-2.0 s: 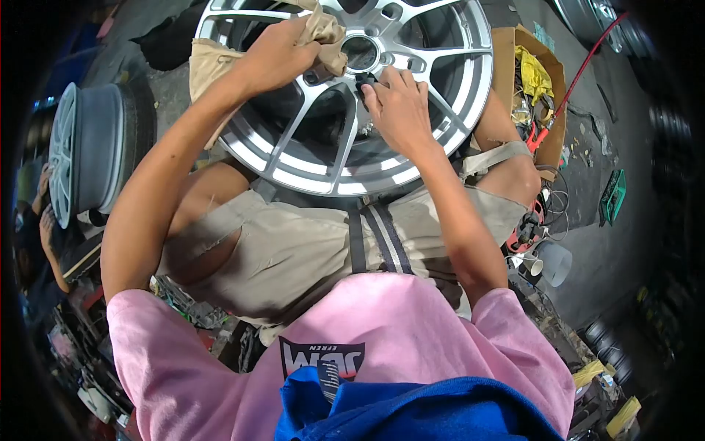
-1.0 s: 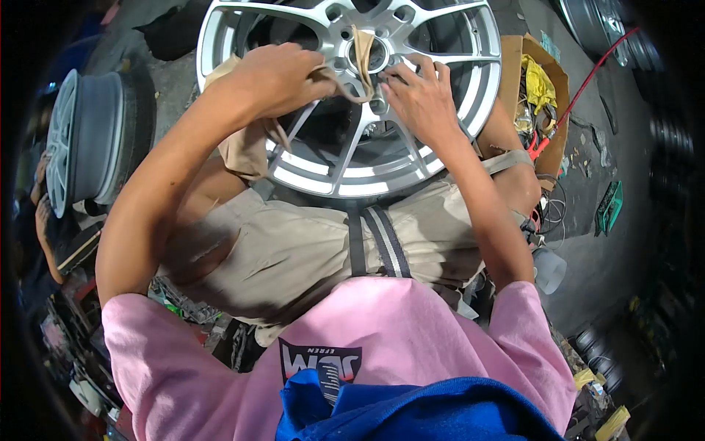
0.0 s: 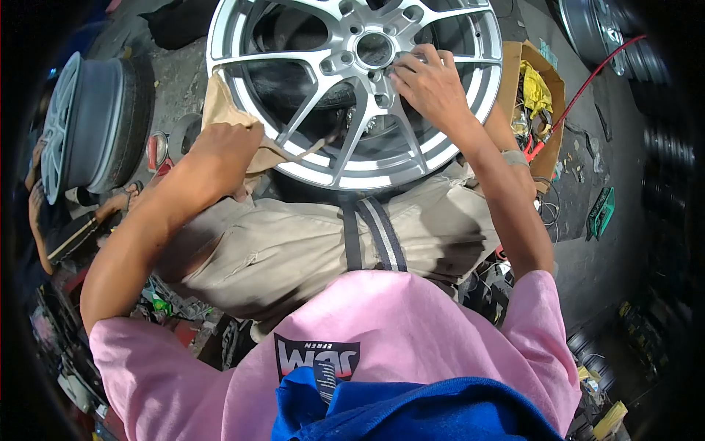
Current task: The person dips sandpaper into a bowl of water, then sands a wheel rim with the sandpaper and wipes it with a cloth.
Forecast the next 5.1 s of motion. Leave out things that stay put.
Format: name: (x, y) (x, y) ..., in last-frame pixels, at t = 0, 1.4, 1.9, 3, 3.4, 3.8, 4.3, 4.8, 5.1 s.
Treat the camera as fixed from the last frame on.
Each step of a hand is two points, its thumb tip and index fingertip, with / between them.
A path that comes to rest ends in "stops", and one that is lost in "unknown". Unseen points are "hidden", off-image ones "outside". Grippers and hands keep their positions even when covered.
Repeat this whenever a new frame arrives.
beige cloth: (235, 123) (230, 40) (212, 46) (269, 6) (272, 2) (274, 4) (315, 36) (335, 44) (350, 72)
gray sandpaper piece: (392, 71) (406, 74) (425, 81) (403, 114) (390, 110) (384, 101) (398, 118) (432, 133) (450, 133)
left hand: (237, 194)/(249, 143) outside outside (352, 42)/(350, 2) (327, 29)/outside (346, 33)/(338, 4) (349, 93)/(375, 54) (390, 105)/(393, 67) (387, 146)/(398, 112)
right hand: (396, 82)/(398, 74) (410, 89)/(407, 71) (422, 90)/(423, 81) (395, 124)/(400, 100) (372, 137)/(374, 115) (365, 129)/(368, 103) (388, 143)/(389, 118) (426, 144)/(424, 131) (465, 133)/(450, 129)

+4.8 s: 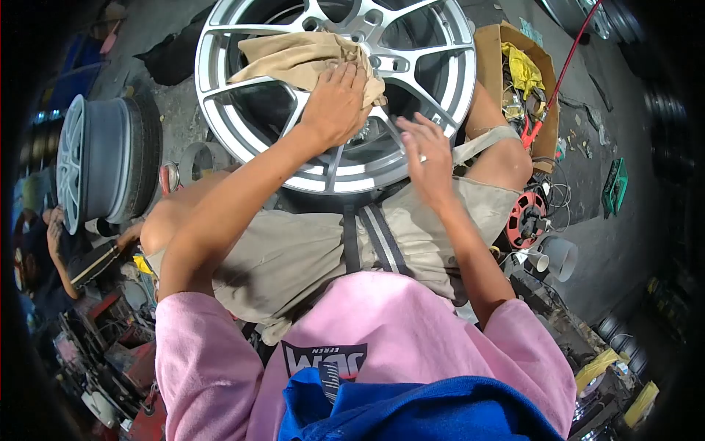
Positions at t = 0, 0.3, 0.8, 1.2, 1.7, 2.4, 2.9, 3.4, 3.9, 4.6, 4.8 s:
silver spoked wheel rim: (350, 55) (350, 55) (350, 55) (350, 55) (350, 55) (350, 55) (350, 55) (350, 55) (350, 55) (346, 58) (336, 62)
beige cloth: (306, 61) (322, 83) (331, 85) (325, 81) (329, 78) (373, 74) (306, 95) (207, 66) (191, 117) (227, 125) (210, 55)
gray sandpaper piece: (410, 126) (431, 123) (433, 126) (438, 133) (421, 134) (428, 130) (436, 131) (363, 77) (371, 83) (425, 91) (383, 128)
left hand: (368, 107)/(363, 71) (370, 146)/(373, 111) (364, 127)/(357, 93) (371, 134)/(367, 107) (360, 129)/(376, 107) (381, 104)/(382, 71) (312, 74)/(313, 57) (208, 51)/(203, 40) (185, 101)/(186, 103) (225, 112)/(223, 113) (203, 43)/(194, 39)
right hand: (405, 137)/(403, 125) (445, 120)/(432, 120) (435, 117)/(425, 117) (420, 133)/(417, 128) (416, 135)/(423, 132) (422, 137)/(426, 132) (428, 135)/(433, 120) (365, 86)/(365, 82) (372, 92)/(375, 90) (426, 85)/(423, 100) (383, 127)/(371, 143)

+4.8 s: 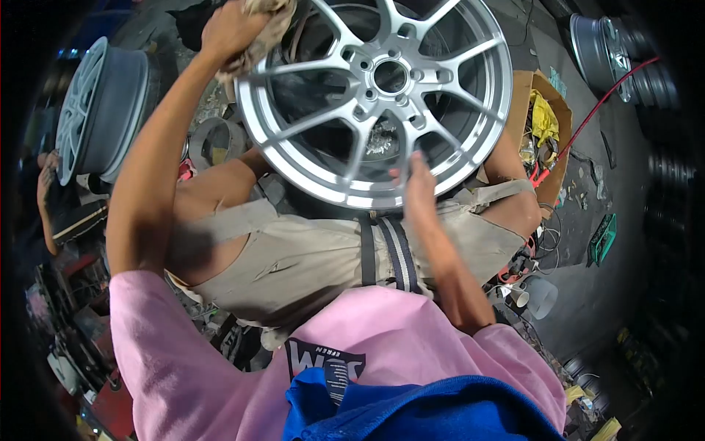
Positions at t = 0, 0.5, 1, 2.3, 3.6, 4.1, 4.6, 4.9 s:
beige cloth: (262, 31) (276, 32) (274, 36) (276, 37) (278, 33) stops
gray sandpaper piece: (416, 152) (410, 125) (404, 124) (384, 109) (344, 111) (355, 107) (422, 143) (405, 133)
left hand: (260, 16)/(250, 8) outside stops
right hand: (418, 151)/(400, 163) (408, 137)/(408, 124) (403, 136)/(400, 126) (384, 121)/(381, 110) (355, 135)/(346, 105) (356, 130)/(354, 108) (421, 160)/(418, 138) (406, 152)/(401, 126)

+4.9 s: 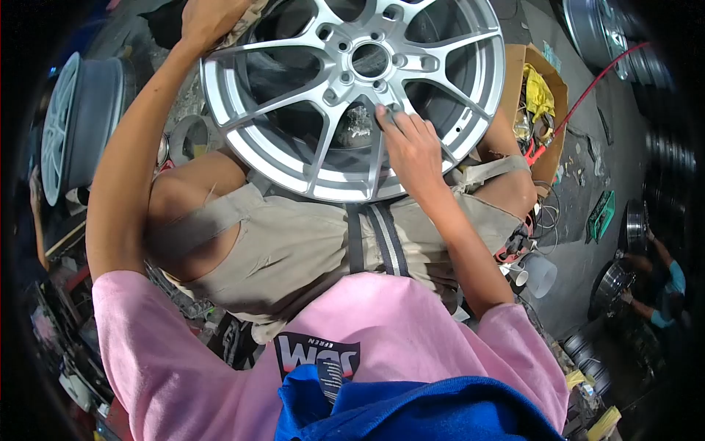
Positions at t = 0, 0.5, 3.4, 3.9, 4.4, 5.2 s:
beige cloth: (245, 22) (247, 5) hidden hidden hidden (237, 32)
gray sandpaper piece: (387, 115) (392, 135) hidden hidden hidden (388, 109)
right hand: (389, 135)/(382, 108) (398, 156)/(389, 128) unknown

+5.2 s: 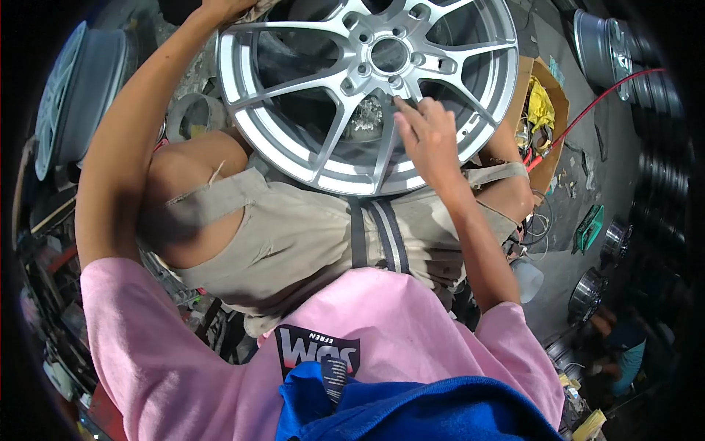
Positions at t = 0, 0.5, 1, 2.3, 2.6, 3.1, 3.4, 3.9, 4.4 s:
beige cloth: (260, 9) (261, 7) (253, 8) (395, 53) (392, 55) (408, 58) (406, 57) (355, 20) outside
gray sandpaper piece: (404, 105) (399, 97) (375, 83) (464, 170) (467, 198) (469, 237) (482, 251) (509, 252) (534, 162)
left hand: outside outside outside (414, 113)/(414, 88) (372, 87)/(389, 64) (418, 102)/(425, 77) (418, 100)/(414, 73) (328, 6)/outside outside
right hand: (399, 119)/(403, 104) (395, 110)/(398, 103) (371, 94)/(374, 93) (466, 176)/(461, 182) (470, 205)/(465, 207) (468, 247)/(465, 246) (485, 264)/(475, 255) (513, 264)/(501, 251) (525, 170)/(522, 164)

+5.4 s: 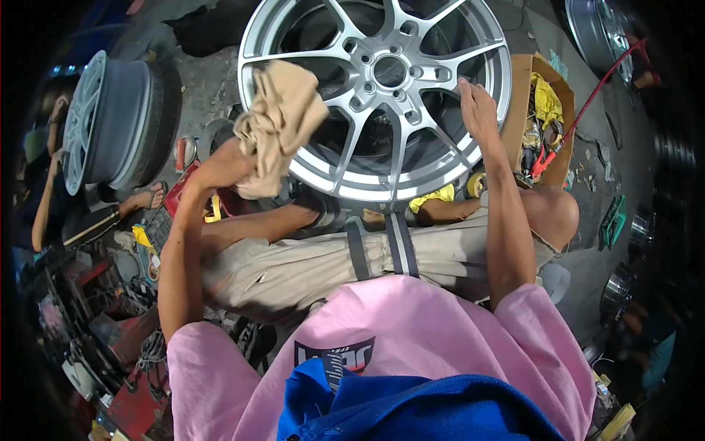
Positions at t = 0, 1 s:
beige cloth: (275, 123) (268, 29)
gray sandpaper piece: (465, 83) (429, 134)
left hand: (265, 148)/(270, 145) outside
right hand: (462, 80)/(461, 92) (427, 134)/(426, 149)

